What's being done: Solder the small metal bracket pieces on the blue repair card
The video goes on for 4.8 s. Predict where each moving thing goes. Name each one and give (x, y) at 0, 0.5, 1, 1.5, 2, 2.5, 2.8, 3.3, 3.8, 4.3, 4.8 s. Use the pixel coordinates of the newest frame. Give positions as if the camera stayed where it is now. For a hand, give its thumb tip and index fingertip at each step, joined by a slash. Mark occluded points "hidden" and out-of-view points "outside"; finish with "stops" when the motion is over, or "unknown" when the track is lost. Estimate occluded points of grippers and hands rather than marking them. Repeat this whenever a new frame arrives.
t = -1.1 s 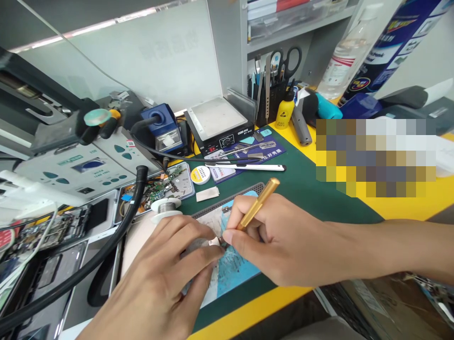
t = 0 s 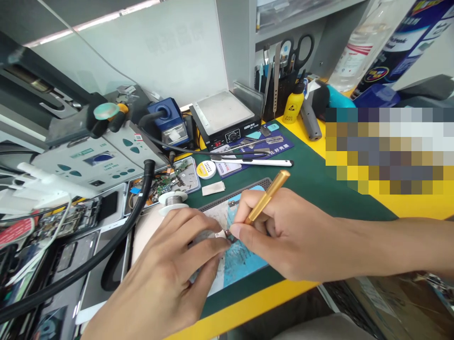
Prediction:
gold craft knife: (265, 201) (265, 200) (264, 200) (262, 202) (265, 200) (266, 203) (267, 205) (270, 214) stops
right hand: (239, 229)/(248, 237) (238, 228)/(247, 238) (239, 226)/(248, 236) (241, 232)/(248, 238) (237, 226)/(244, 234) (238, 228)/(243, 235) (238, 232)/(246, 240) (240, 235)/(244, 243) (239, 236)/(248, 242) (237, 239)/(245, 243) (240, 242)/(248, 247)

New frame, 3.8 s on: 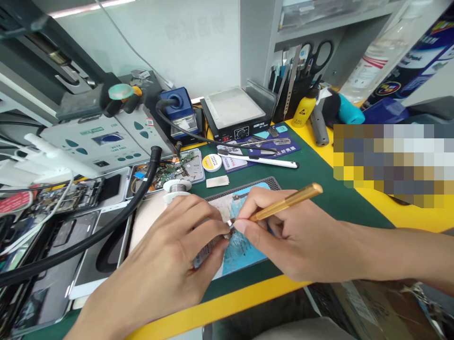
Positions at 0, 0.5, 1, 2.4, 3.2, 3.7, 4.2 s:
gold craft knife: (279, 206) (281, 206) (281, 208) (277, 197) (276, 198) (273, 200) (271, 201)
left hand: (222, 237)/(232, 237) (221, 238)/(231, 240) (223, 240)/(230, 243) (220, 242)/(228, 254) (218, 239)/(227, 249) unknown
right hand: (245, 225)/(253, 233) (243, 228)/(250, 233) (245, 232)/(253, 237) (241, 219)/(252, 226) (241, 221)/(254, 228) (243, 222)/(254, 227) (247, 227)/(262, 229)

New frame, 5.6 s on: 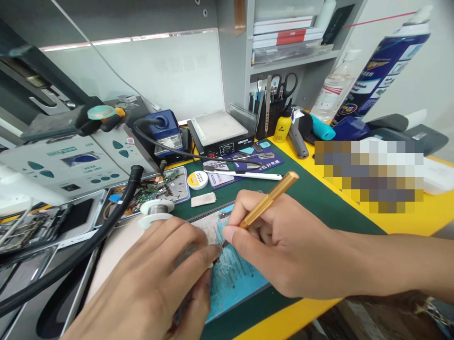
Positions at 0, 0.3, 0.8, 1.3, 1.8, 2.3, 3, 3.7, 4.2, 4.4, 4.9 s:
gold craft knife: (264, 205) (262, 205) (262, 204) (264, 204) (265, 204) (314, 162) (247, 151) (239, 157) (227, 163) stops
black soldering iron: (146, 125) (146, 125) (146, 125) (146, 125) (146, 125) (146, 125) (146, 125) (154, 101) (159, 83) (236, 52) (260, 128)
left hand: (200, 270)/(218, 269) (201, 270)/(219, 267) (201, 269)/(219, 266) (203, 267)/(221, 266) (201, 268)/(222, 265) (199, 266)/(223, 260) (200, 269)/(225, 260) (196, 290)/(217, 282) (196, 294)/(207, 288) (195, 293)/(205, 292) (193, 276)/(205, 281)
right hand: (233, 231)/(247, 241) (232, 228)/(246, 238) (234, 230)/(248, 238) (234, 230)/(248, 240) (234, 229)/(246, 236) (261, 161)/(275, 177) (253, 138)/(254, 143) (148, 155)/(152, 159) (124, 76)/(137, 75) (201, 27)/(205, 44) (248, 114)/(249, 120)

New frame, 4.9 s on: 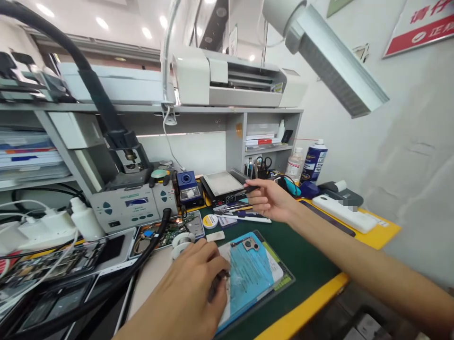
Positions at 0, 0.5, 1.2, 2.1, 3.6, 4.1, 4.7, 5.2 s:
black soldering iron: (254, 188) (260, 219) (271, 231) stops
left hand: (222, 277)/(228, 285) (220, 274)/(229, 278) (216, 277)/(229, 256) (219, 277)/(230, 251) (213, 272)/(215, 279) stops
right hand: (248, 181)/(249, 185) (242, 243)/(250, 248) (234, 261)/(243, 249) (234, 258)/(243, 247) (234, 253)/(242, 246) (235, 254)/(242, 246) (236, 257)/(243, 247) (239, 260)/(245, 247)

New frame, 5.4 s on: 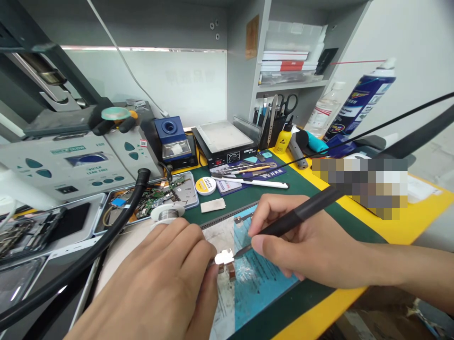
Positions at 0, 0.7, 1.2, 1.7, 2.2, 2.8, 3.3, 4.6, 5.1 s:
black soldering iron: (302, 212) (298, 215) (297, 218) (297, 218) (298, 217) (295, 217) (295, 217) (290, 213) (292, 211)
left hand: (210, 262)/(209, 274) (210, 263)/(212, 273) (209, 264)/(210, 283) (206, 266)/(209, 283) (208, 265)/(211, 282) (207, 260)/(211, 277) (208, 263)/(212, 281) (212, 263)/(209, 280) (214, 261)/(209, 279)
right hand: (250, 256)/(260, 238) (247, 260)/(257, 242) (244, 262)/(254, 246) (242, 259)/(252, 249) (243, 262)/(248, 244) (240, 257)/(246, 241) (238, 253)/(245, 238) (236, 243)/(248, 237) (237, 243)/(252, 235)

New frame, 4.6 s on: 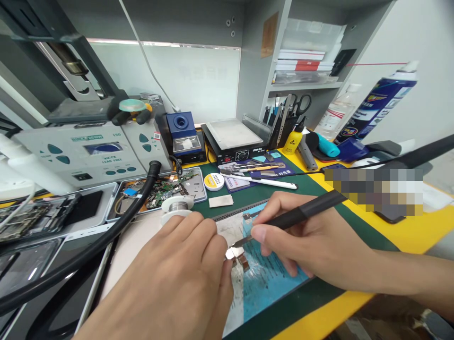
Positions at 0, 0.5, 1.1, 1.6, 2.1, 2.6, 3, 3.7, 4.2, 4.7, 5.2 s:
black soldering iron: (305, 212) (306, 209) (308, 207) (307, 208) (312, 207) (312, 208) stops
left hand: (223, 256)/(218, 272) (225, 255)/(218, 271) (225, 254)/(219, 268) (222, 255)/(220, 267) (224, 257)/(227, 254) (225, 255)/(216, 268) (222, 259)/(218, 269) (219, 256)/(218, 269) (220, 257)/(227, 259) (223, 257)/(226, 264) (224, 257)/(222, 269)
right hand: (248, 238)/(260, 233) (249, 238)/(263, 231) (252, 236)/(269, 230) (253, 234)/(268, 228) (256, 225)/(270, 229) (254, 235)/(270, 229) (254, 238)/(270, 230) (254, 238)/(270, 231) (254, 239)/(271, 230) (252, 237)/(271, 230) (253, 244)/(272, 233)

